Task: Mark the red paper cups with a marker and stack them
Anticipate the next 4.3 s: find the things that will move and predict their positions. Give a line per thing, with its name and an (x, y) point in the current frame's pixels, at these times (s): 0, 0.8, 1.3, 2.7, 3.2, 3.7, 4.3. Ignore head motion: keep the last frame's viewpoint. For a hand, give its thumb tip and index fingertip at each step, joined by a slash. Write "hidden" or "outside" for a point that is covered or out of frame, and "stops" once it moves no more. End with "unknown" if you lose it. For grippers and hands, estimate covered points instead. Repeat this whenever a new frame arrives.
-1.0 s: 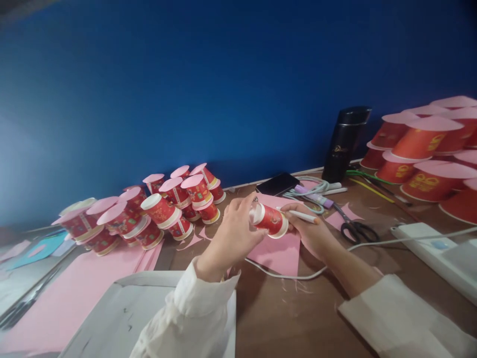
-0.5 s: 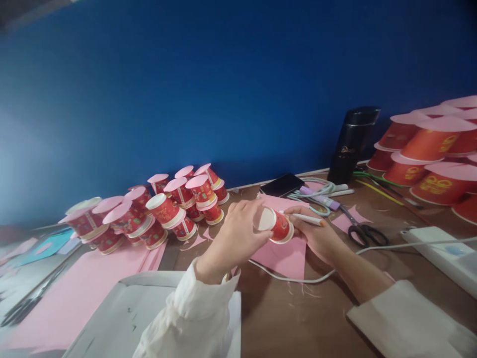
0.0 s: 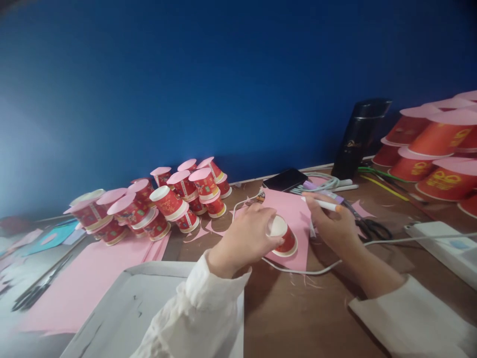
white marker with orange end: (314, 210) (320, 205) (309, 238) (295, 261) (303, 256) (310, 248) (309, 235)

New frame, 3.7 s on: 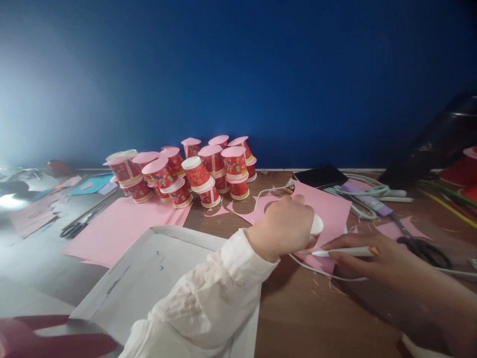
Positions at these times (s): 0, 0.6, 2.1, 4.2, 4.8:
white marker with orange end: (346, 253) (347, 240) (331, 204) hidden (307, 180)
left hand: (311, 235)/(304, 224) (311, 235)/(304, 224) (312, 237)/(306, 223) (304, 229)/(304, 227) (307, 228)/(303, 226)
right hand: (328, 255)/(323, 254) (331, 238)/(341, 250) (317, 210)/(328, 224) unknown

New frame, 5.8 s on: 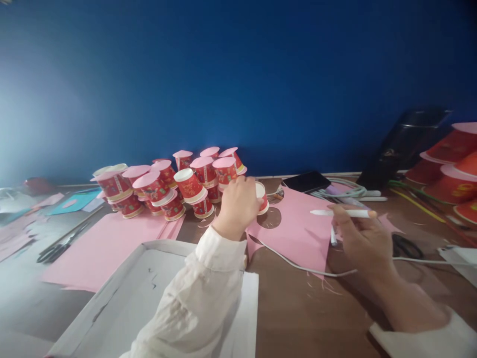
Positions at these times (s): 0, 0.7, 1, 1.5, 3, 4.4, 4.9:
small red paper cup: (261, 200) (263, 206) (264, 206) (266, 206) (302, 237) stops
white marker with orange end: hidden (316, 224) (297, 231) (302, 228) (355, 212) (331, 218) (327, 215)
left hand: (257, 197)/(252, 189) (254, 200)/(255, 196) (255, 204)/(256, 199) (259, 206)/(258, 200) (301, 234)/(297, 226) (297, 234)/(301, 226) (298, 236)/(300, 226)

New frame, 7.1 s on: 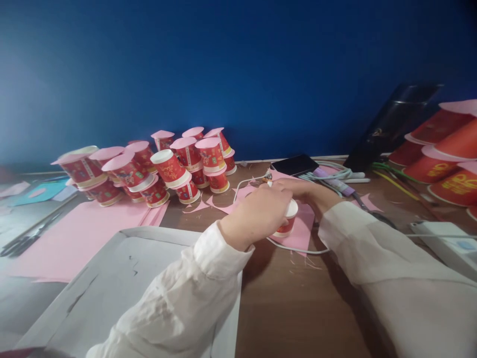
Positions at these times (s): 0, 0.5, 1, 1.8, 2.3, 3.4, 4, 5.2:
small red paper cup: (288, 219) (288, 219) (289, 219) (292, 214) (291, 215) (273, 185) (240, 181) (250, 184)
white marker with orange end: (270, 184) hidden hidden (281, 249) (284, 257) hidden (312, 216) (295, 217)

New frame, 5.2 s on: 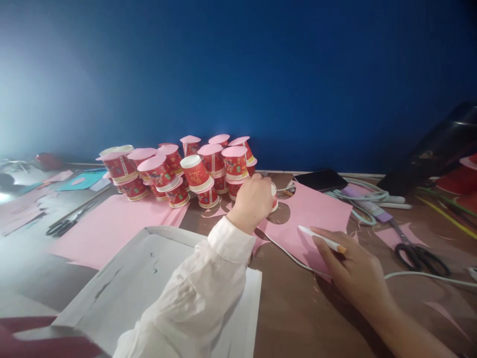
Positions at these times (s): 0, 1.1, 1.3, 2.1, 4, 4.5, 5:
white marker with orange end: (323, 240) (312, 239) (309, 240) (306, 251) hidden (368, 239) (404, 228)
right hand: (317, 239)/(308, 228) (307, 238)/(300, 228) (303, 239)/(296, 231) (301, 249)/(293, 246) unknown

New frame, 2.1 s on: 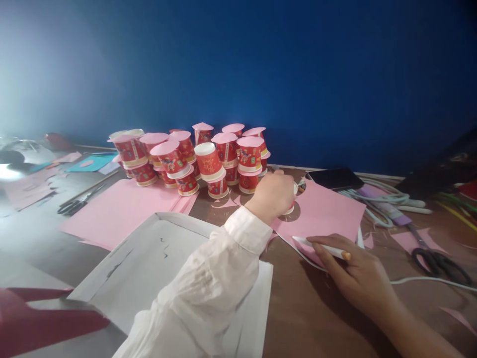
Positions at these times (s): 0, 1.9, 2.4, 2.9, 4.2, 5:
small red paper cup: (293, 197) (284, 190) stops
white marker with orange end: (322, 248) hidden (387, 240) (456, 233) (422, 227) (422, 190)

